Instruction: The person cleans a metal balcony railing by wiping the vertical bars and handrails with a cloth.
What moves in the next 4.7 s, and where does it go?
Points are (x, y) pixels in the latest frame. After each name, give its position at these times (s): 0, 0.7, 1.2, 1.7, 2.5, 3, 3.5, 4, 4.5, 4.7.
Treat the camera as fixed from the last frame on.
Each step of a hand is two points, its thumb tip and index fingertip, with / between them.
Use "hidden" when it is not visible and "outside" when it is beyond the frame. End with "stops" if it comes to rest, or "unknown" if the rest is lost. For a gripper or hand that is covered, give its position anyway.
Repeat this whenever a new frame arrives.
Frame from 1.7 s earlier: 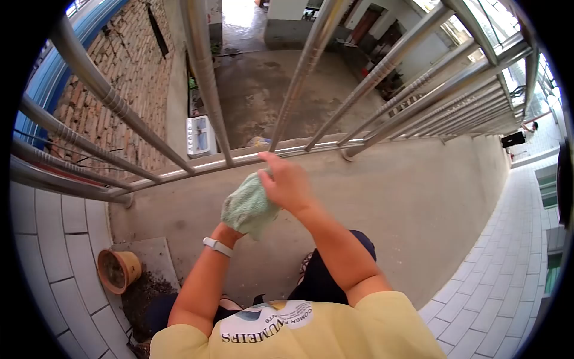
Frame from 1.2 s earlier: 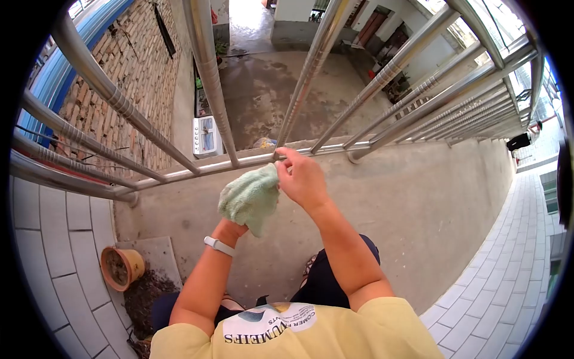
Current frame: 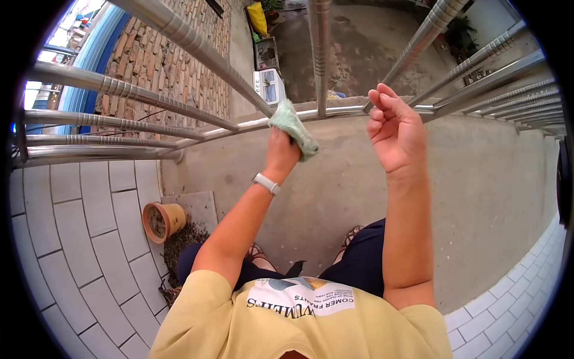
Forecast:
light green cleaning cloth: (294, 128) (320, 116) (301, 110) (295, 109) (311, 113) (288, 117) (249, 133) (276, 119) (253, 124) (254, 122)
left hand: (295, 133)/(290, 115) (319, 124)/(314, 111) (294, 122)/(293, 115) (291, 119)/(290, 113) (307, 120)/(305, 111) (280, 127)/(283, 114) (250, 131)/(240, 120) (277, 124)/(276, 112) (245, 131)/(247, 120) (250, 130)/(250, 120)
right hand: (385, 95)/(379, 87) (369, 92)/(364, 84) (363, 94)/(357, 86) (385, 99)/(380, 91) (366, 102)/(361, 94) (376, 103)/(370, 95) (365, 97)/(360, 90) (343, 100)/(337, 93) (355, 98)/(349, 92) (352, 101)/(346, 95)

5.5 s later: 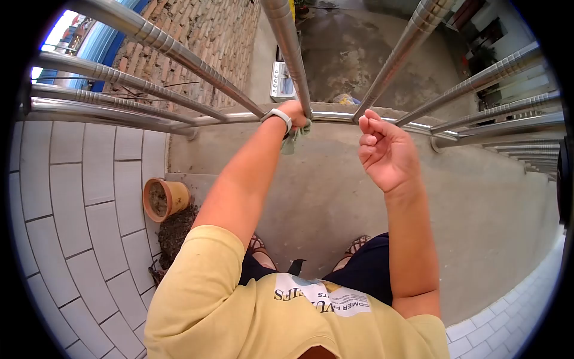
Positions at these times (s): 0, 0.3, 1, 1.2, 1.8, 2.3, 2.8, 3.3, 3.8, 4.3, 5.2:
light green cleaning cloth: (294, 136) (301, 117) (277, 128) (284, 122) (271, 125) (239, 125) (237, 123) (229, 121) (237, 120) (246, 117) (246, 116)
left hand: (301, 120)/(305, 119) (297, 121)/(300, 108) (262, 120)/(271, 113) (278, 119)/(280, 119) (264, 117)/(262, 115) (229, 124)/(223, 121) (230, 125)/(232, 124) (225, 117)/(225, 112) (229, 108)/(233, 107) (249, 105)/(247, 111) (232, 109)/(236, 122)
right hand: (374, 119)/(369, 111) (382, 121)/(377, 112) (372, 126)/(369, 117) (375, 145)/(370, 136) (359, 133)/(355, 124) (305, 102)/(322, 77) outside/(233, 1) outside/(229, 8) outside/(235, 7) stops

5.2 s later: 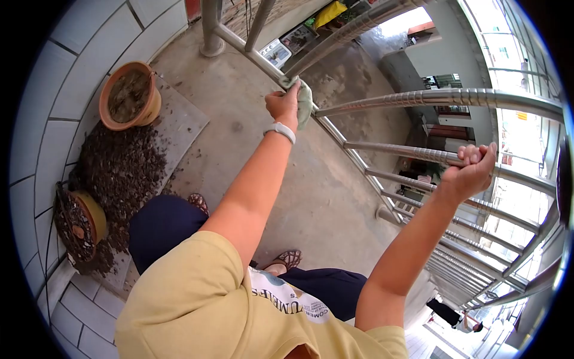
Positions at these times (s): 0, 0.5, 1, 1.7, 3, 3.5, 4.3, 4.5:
light green cleaning cloth: (301, 97) (301, 97) (319, 119) (300, 116) (268, 68) (246, 104) (254, 55) (254, 53)
left hand: (299, 81)/(284, 91) (299, 75)/(297, 76) (319, 101)/(320, 101) (302, 106)/(296, 112) (281, 61)/(269, 59) (248, 90)/(242, 94) (267, 56)/(230, 51) (260, 53)/(225, 48)

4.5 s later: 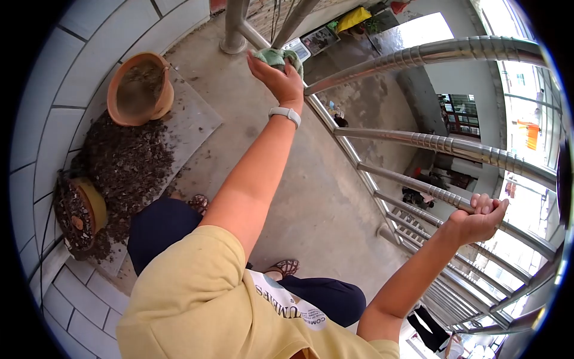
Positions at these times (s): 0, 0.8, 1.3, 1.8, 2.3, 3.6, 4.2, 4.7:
light green cleaning cloth: (280, 59) (296, 80) (299, 89) (261, 64) (299, 97) (303, 106) (304, 56) (300, 88)
left hand: (286, 59)/(249, 50) (300, 63)/(293, 66) (292, 69)/(305, 73) (259, 45)/(264, 48) (276, 76)/(293, 73) (308, 79)/(314, 84) (306, 58)/(293, 44) (316, 67)/(308, 64)

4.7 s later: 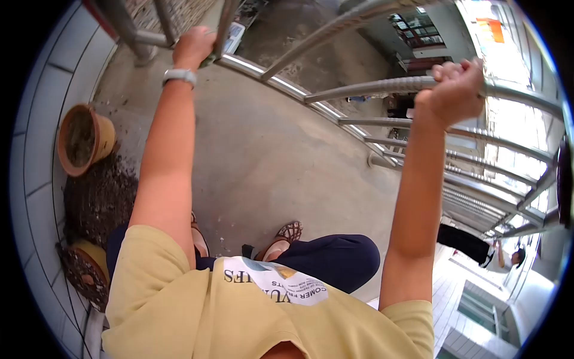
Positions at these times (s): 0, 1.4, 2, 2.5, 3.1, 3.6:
light green cleaning cloth: (209, 57) (149, 40) (162, 46) (156, 56) (190, 68) (144, 34)
left hand: (213, 31)/(207, 33) (138, 47)/(142, 32) (146, 49)/(145, 46) (144, 44)/(150, 39) (186, 46)/(200, 43) (140, 8)/(151, 12)

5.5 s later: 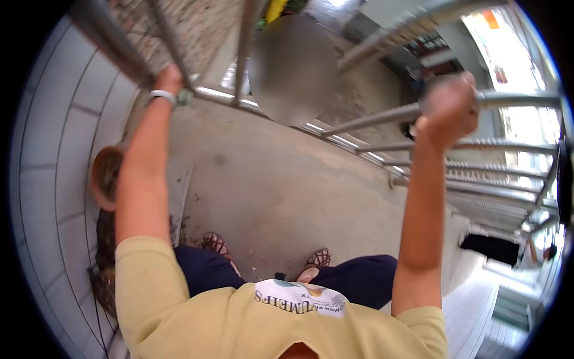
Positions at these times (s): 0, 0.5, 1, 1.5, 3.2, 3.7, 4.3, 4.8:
light green cleaning cloth: (183, 96) (171, 100) (196, 101) (161, 98) (167, 100) (160, 100) (177, 75) (164, 99)
left hand: (189, 73)/(183, 74) (151, 98)/(150, 97) (182, 92)/(195, 87) (138, 102)/(149, 96) (154, 92)/(150, 89) (141, 84)/(139, 79) (157, 92)/(158, 84) (151, 102)/(151, 96)

